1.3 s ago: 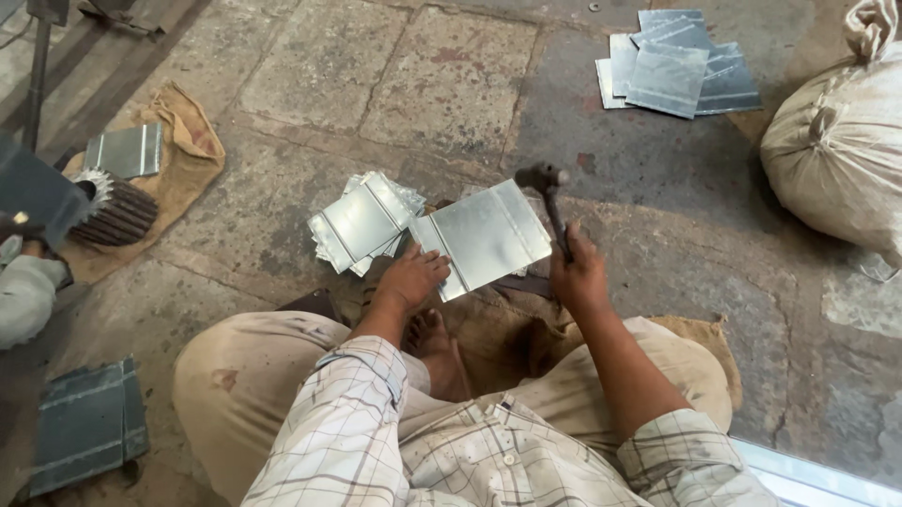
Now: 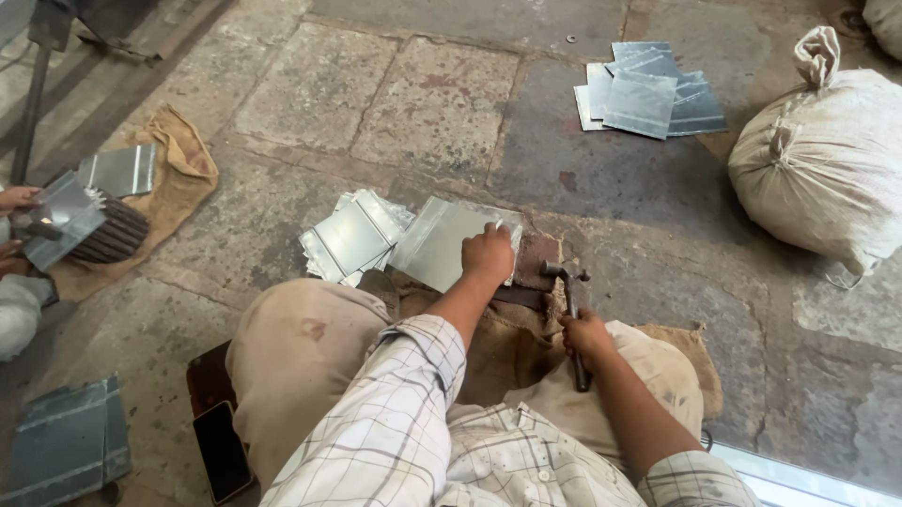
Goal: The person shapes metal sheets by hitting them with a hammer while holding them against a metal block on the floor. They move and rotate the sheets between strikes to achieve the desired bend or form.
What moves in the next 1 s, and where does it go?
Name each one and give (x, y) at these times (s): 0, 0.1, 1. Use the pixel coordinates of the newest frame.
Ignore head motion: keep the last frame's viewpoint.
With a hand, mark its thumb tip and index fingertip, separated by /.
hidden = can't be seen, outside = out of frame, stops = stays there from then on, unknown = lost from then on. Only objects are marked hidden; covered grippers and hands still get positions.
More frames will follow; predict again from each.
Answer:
creased silver metal sheet: (451, 245) (443, 245) (615, 109)
left hand: (509, 245)/(503, 236) (525, 255)/(512, 245) (451, 171)/(428, 167)

